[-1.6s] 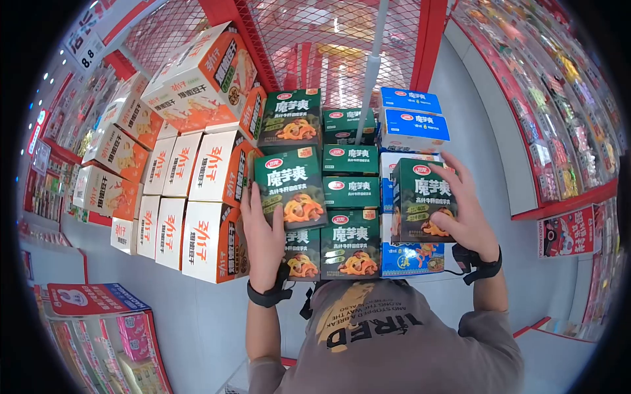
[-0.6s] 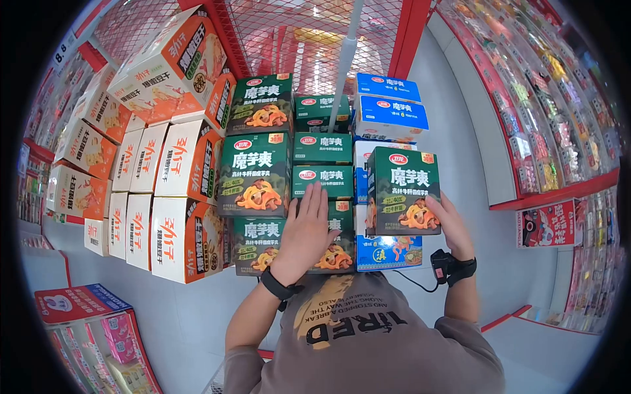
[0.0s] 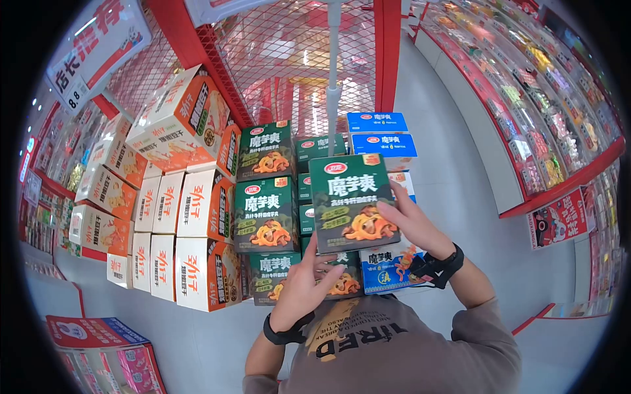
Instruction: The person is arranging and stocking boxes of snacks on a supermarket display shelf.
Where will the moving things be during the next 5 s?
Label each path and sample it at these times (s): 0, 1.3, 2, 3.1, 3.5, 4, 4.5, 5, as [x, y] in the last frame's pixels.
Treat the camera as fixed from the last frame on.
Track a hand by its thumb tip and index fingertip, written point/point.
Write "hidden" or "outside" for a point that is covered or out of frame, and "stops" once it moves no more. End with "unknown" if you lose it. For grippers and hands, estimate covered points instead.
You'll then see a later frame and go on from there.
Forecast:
green konjac snack box: [353, 202] [328, 201] [328, 203] [325, 193] stops
left hand: [342, 271]/[315, 231] [352, 259]/[325, 220] [355, 255]/[327, 218] [340, 253]/[314, 215] [347, 260]/[307, 220] [380, 284]/[374, 261] [380, 279]/[379, 251] [378, 274]/[377, 242]
right hand: [377, 205]/[383, 180] [365, 239]/[364, 202] [407, 263]/[403, 243] [409, 282]/[419, 252] [438, 216]/[434, 199] [400, 129]/[399, 111] [411, 222]/[411, 200] [410, 217]/[407, 213]

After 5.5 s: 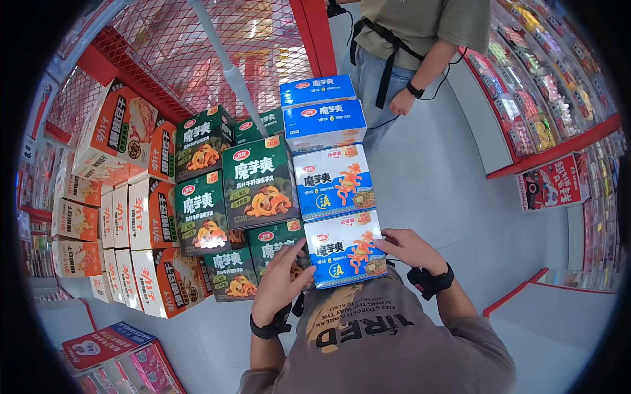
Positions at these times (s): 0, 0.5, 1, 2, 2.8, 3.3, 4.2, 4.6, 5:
left hand: [314, 272]/[303, 241] [313, 262]/[310, 241] [318, 276]/[315, 251] [314, 284]/[313, 254] [318, 279]/[309, 250] [319, 282]/[309, 251] [247, 287]/[265, 301] [259, 295]/[269, 305] [260, 294]/[273, 306]
right hand: [375, 244]/[378, 238] [376, 240]/[380, 241] [373, 251]/[383, 250] [388, 247]/[385, 244] [371, 230]/[376, 229] [371, 230]/[376, 231] [377, 230]/[375, 225] [360, 199]/[369, 168] [363, 202]/[368, 177]

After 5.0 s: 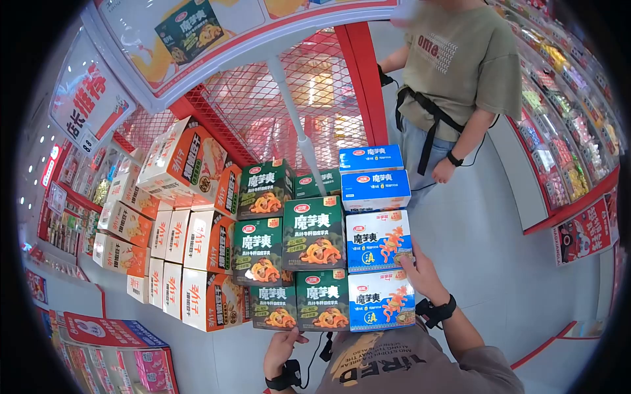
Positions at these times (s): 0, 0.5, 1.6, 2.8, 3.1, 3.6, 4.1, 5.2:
blue and white snack box: [375, 188] [375, 188] [375, 188] [375, 188] [375, 188] [380, 196] [347, 282] [213, 213]
blue and white snack box: [371, 158] [371, 158] [371, 158] [371, 158] [371, 158] [371, 158] [371, 158] [387, 162]
9.9 price sign on a pole: [242, 25] [242, 25] outside outside stops
left hand: [297, 328]/[306, 340] [170, 209]/[216, 168] [269, 57]/[285, 52] [273, 49]/[297, 58] [245, 155]/[248, 135] [294, 327]/[293, 312] [338, 316]/[299, 270] [235, 248]/[193, 228]
right hand: [401, 259]/[408, 238] [402, 258]/[407, 236] [402, 258]/[407, 235] [402, 250]/[413, 225] [397, 216]/[413, 171] [402, 207]/[413, 173] [382, 292]/[380, 234] [402, 183]/[415, 143]

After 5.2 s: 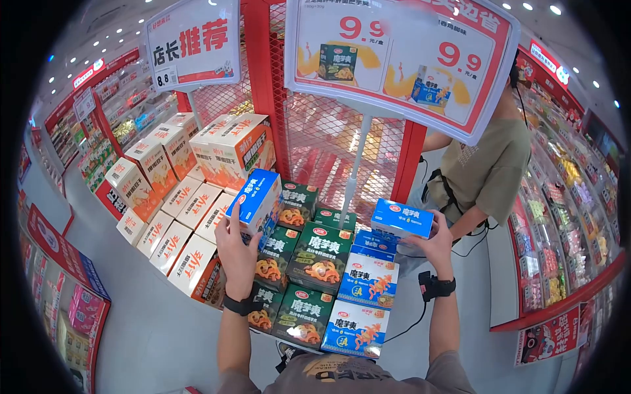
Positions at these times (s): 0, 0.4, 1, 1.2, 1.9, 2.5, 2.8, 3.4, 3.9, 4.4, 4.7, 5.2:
blue and white snack box: [402, 220] [399, 249] [277, 207] stops
blue and white snack box: [369, 279] [369, 279] [369, 279] [369, 279] [369, 279] [373, 280] [373, 280] [379, 280] [422, 267] [359, 318] [285, 306] [259, 292]
left hand: [257, 237]/[235, 202] [313, 270]/[280, 212] [279, 240]/[259, 211] [282, 244]/[265, 212] [278, 247]/[265, 214] unknown
right hand: [408, 239]/[427, 213] [409, 270]/[429, 229] [389, 284]/[397, 254] [391, 282]/[405, 256] [383, 286]/[390, 277] [385, 276]/[389, 275] [387, 277]/[389, 276] [393, 278]/[396, 272] [440, 276]/[445, 267] [381, 348]/[390, 303] [388, 321]/[389, 297] [382, 312]/[383, 297]

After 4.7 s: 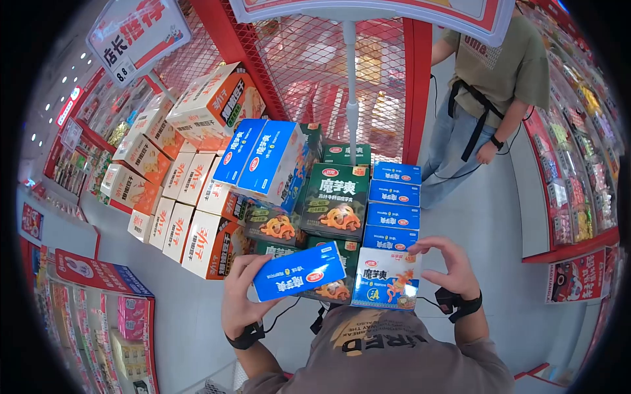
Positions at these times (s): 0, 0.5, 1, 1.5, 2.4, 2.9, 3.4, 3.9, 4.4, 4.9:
blue and white snack box: [386, 279] [386, 279] [386, 279] [387, 281] [387, 283] [449, 195] [375, 284] [370, 210] [333, 191] [333, 191]
blue and white snack box: [299, 272] [270, 259] [272, 256] stops
left hand: [285, 298]/[270, 257] [255, 277]/[252, 240] [264, 269]/[276, 235] [329, 315]/[337, 289] [340, 318]/[350, 296] [284, 253]/[278, 231] [289, 252]/[284, 233] [285, 261]/[273, 231] [288, 261]/[277, 231] [294, 261]/[284, 235]
right hand: [420, 274]/[418, 244] [413, 259]/[413, 240] [408, 272]/[412, 253] [405, 278]/[413, 256] [417, 269]/[416, 254] [476, 194]/[486, 180] [405, 252]/[401, 242] [422, 176]/[415, 165] [413, 153]/[401, 154] [417, 185]/[413, 163]

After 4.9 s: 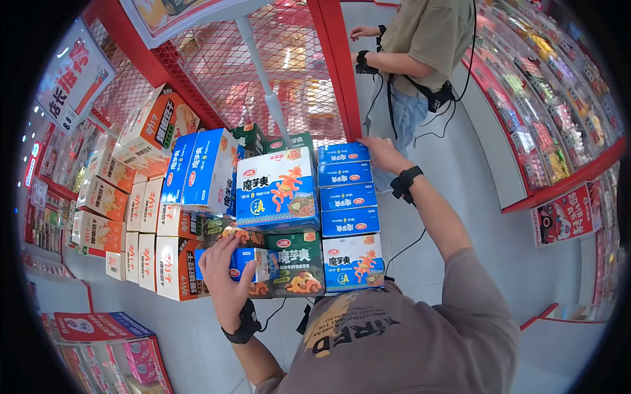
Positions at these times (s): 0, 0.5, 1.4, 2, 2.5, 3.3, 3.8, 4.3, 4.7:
blue and white snack box: [343, 153] [345, 153] [351, 140] [355, 269] [373, 273] [369, 271] [361, 272] [354, 285] [364, 270]
blue and white snack box: [345, 173] [345, 173] [345, 173] [345, 173] [345, 173] [338, 169] [434, 229] [369, 223] [391, 145]
left hand: [251, 264]/[235, 240] [253, 263]/[237, 243] [251, 263]/[236, 243] [344, 312]/[340, 266] [358, 300]/[368, 263] [355, 296]/[368, 258] [346, 292]/[338, 240] [358, 266]/[338, 219] [364, 295]/[357, 237]
right hand: [367, 161]/[358, 140] [368, 165]/[362, 144] [377, 146]/[370, 121] [399, 260]/[367, 234] [358, 175]/[358, 151] [347, 176]/[339, 154] [472, 227]/[468, 174] [430, 198]/[437, 143] [415, 180]/[429, 117]

